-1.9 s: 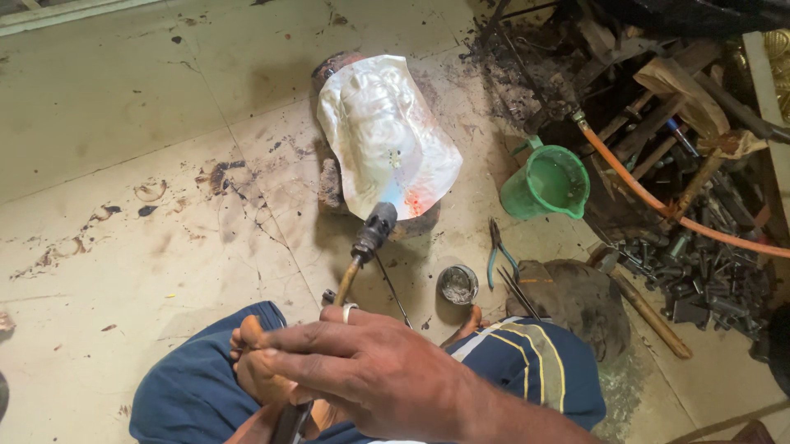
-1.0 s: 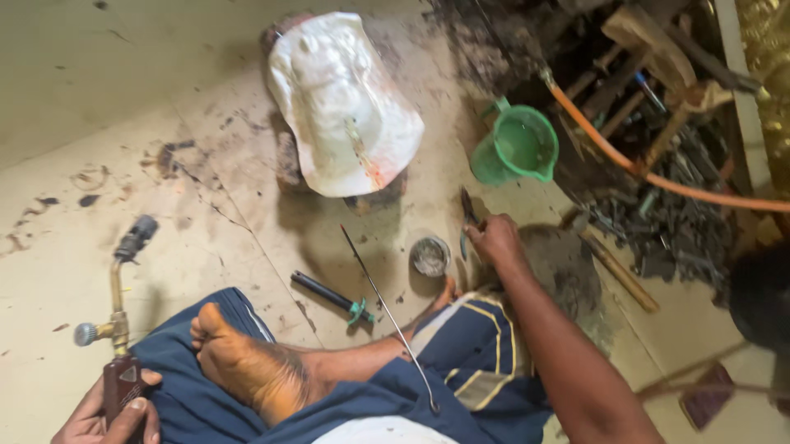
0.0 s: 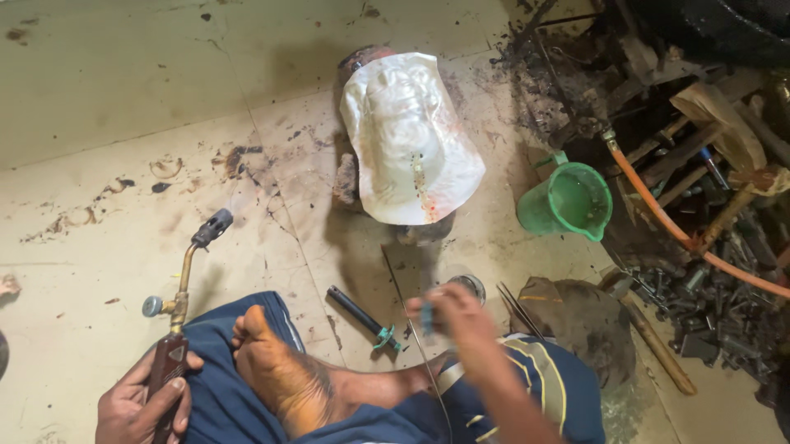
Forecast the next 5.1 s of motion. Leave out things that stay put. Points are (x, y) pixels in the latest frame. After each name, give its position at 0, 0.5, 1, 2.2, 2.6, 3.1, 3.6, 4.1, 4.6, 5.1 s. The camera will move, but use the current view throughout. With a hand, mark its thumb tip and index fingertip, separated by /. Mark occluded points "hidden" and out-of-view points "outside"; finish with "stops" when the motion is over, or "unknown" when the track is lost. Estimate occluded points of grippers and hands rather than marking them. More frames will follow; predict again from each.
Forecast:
embossed silver face sheet: (409, 138) (409, 138) (409, 138) (403, 150) (403, 153) (391, 156) (387, 156) (385, 159) (387, 150) (387, 150)
teal-handled pliers: (427, 314) (325, 231) (337, 207) (490, 189) (504, 144) (478, 168) (467, 189) (467, 196) (512, 247) (510, 258)
right hand: (438, 296)/(430, 298) (328, 228)/(332, 237) (336, 201)/(349, 211) (519, 185)/(509, 198) (527, 141)/(525, 140) (505, 154)/(497, 172) (485, 182)/(484, 201) (491, 188)/(486, 205) (535, 247)/(533, 266) (523, 278)/(529, 274)

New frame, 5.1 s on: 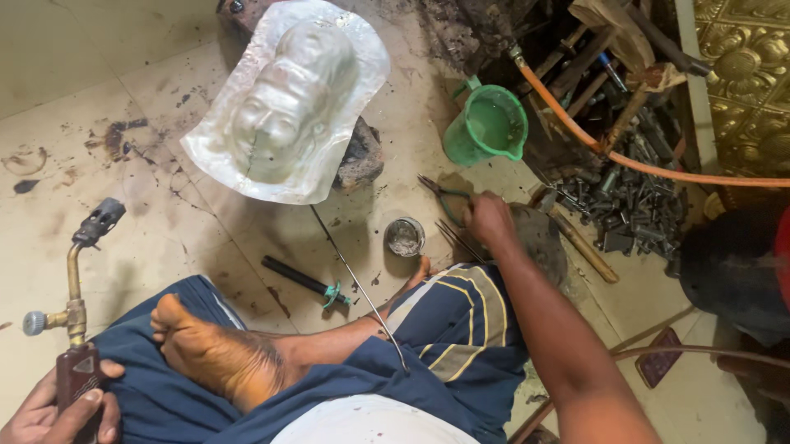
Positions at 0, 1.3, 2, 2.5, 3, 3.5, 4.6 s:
brass gas torch with dark nozzle: (77, 319) (72, 323) (74, 303) (63, 318) (54, 268) (52, 323) (78, 364)
teal-handled pliers: (447, 195) (458, 177) stops
left hand: (104, 391)/(118, 363) (122, 361)/(118, 313) (90, 381)/(104, 360) (94, 364)/(101, 350) (86, 357)/(96, 354) (64, 346)/(86, 356) (41, 362)/(75, 368)
right hand: (464, 216)/(469, 210) (477, 116)/(487, 111) (415, 211)/(414, 210) (420, 229)/(408, 210) (489, 132)/(492, 123) (421, 214)/(415, 207) (455, 189)/(464, 180)

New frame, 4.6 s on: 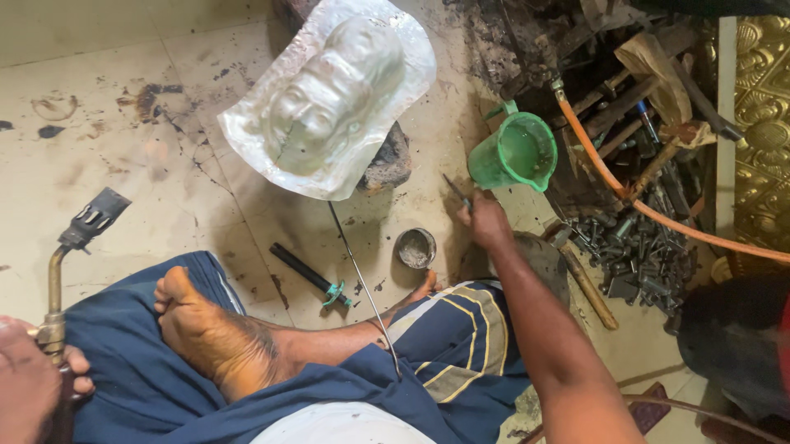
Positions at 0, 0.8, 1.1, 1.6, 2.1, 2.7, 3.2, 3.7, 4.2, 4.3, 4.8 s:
brass gas torch with dark nozzle: (53, 333) (73, 306) (57, 321) (30, 330) (65, 328) (57, 326) stops
teal-handled pliers: (465, 201) (452, 248) (450, 244) (238, 258) outside (7, 209) outside outside outside outside outside
small round metal cup: (415, 249) (415, 249) (414, 238) (185, 208) (6, 139) (28, 150) (31, 137) (19, 144) outside (2, 142) (7, 121)
left hand: (15, 326)/(49, 336) (25, 306)/(64, 324) (6, 301)/(54, 304) outside/(25, 306) outside/(61, 313) outside/(56, 302) outside/(55, 308) outside/(51, 307) outside/(50, 300) outside/(52, 305) outside/(52, 305)
right hand: (461, 207)/(471, 199) (460, 254)/(469, 244) (463, 252)/(470, 248) (319, 200)/(353, 199) (185, 154)/(226, 160) (217, 175)/(241, 161) (198, 184)/(237, 159) (184, 188)/(231, 168) (192, 173)/(228, 165) (196, 174)/(231, 162) (191, 184)/(231, 143)

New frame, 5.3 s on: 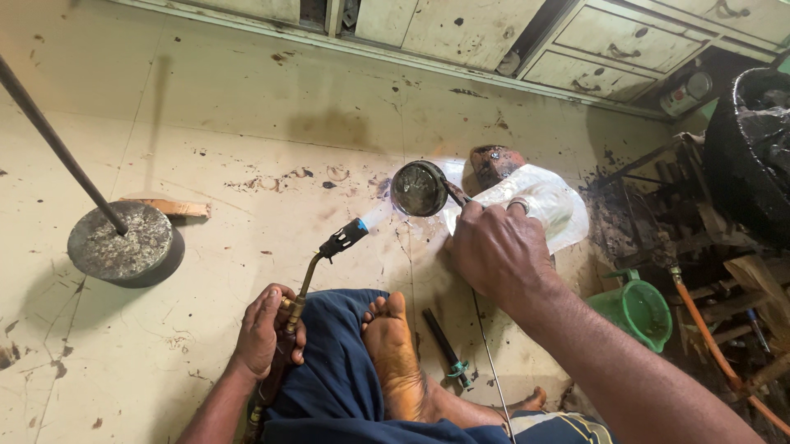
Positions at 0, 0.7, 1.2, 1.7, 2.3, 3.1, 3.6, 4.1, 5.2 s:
right hand: (455, 236)/(483, 226) (460, 233)/(479, 228) (456, 239)/(480, 233) (457, 241)/(482, 243) (468, 232)/(485, 235) (465, 233)/(480, 229) (467, 233)/(481, 230) (467, 237)/(483, 231) (451, 241)/(487, 237)

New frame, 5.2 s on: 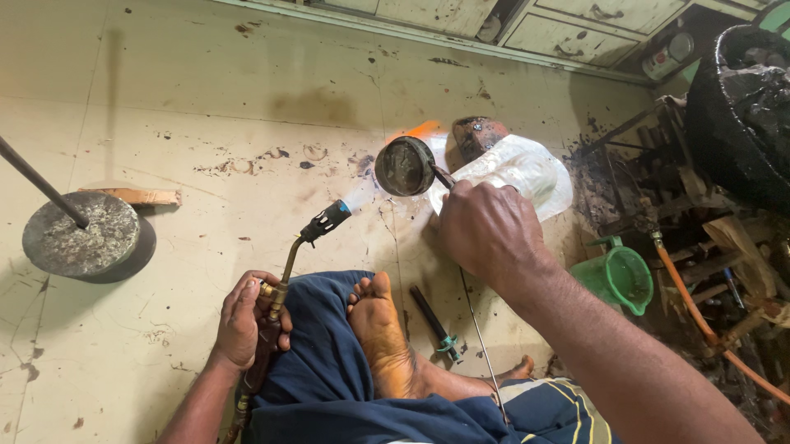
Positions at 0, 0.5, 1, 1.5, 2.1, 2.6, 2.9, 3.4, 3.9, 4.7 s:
right hand: (435, 221)/(472, 215) (444, 217)/(472, 216) (453, 211)/(475, 212) (453, 207)/(474, 216) (455, 205)/(476, 216) stops

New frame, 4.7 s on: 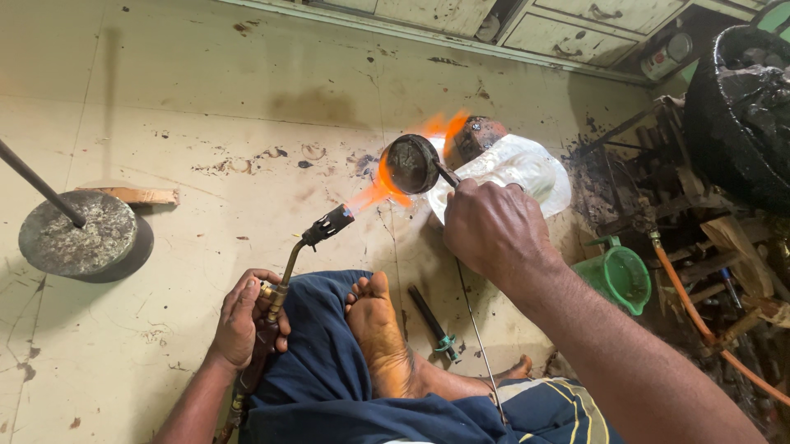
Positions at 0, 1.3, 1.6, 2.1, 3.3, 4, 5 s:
teal-handled pliers: (449, 176) (446, 176) (446, 175) (450, 179) (449, 189) (441, 198) (446, 209)
small round metal cup: (411, 164) (405, 163) (404, 164) (407, 165) (408, 188) (401, 198) (405, 209)
left hand: (253, 276)/(279, 281) (260, 276)/(283, 280) (260, 277)/(282, 280) (259, 277)/(282, 280) (268, 279)/(289, 289) stops
right hand: (452, 198)/(474, 214) (445, 195)/(468, 213) (443, 197)/(468, 213) (448, 196)/(472, 213) (464, 211)/(484, 233) (462, 215)/(478, 233) (468, 230)/(480, 242)

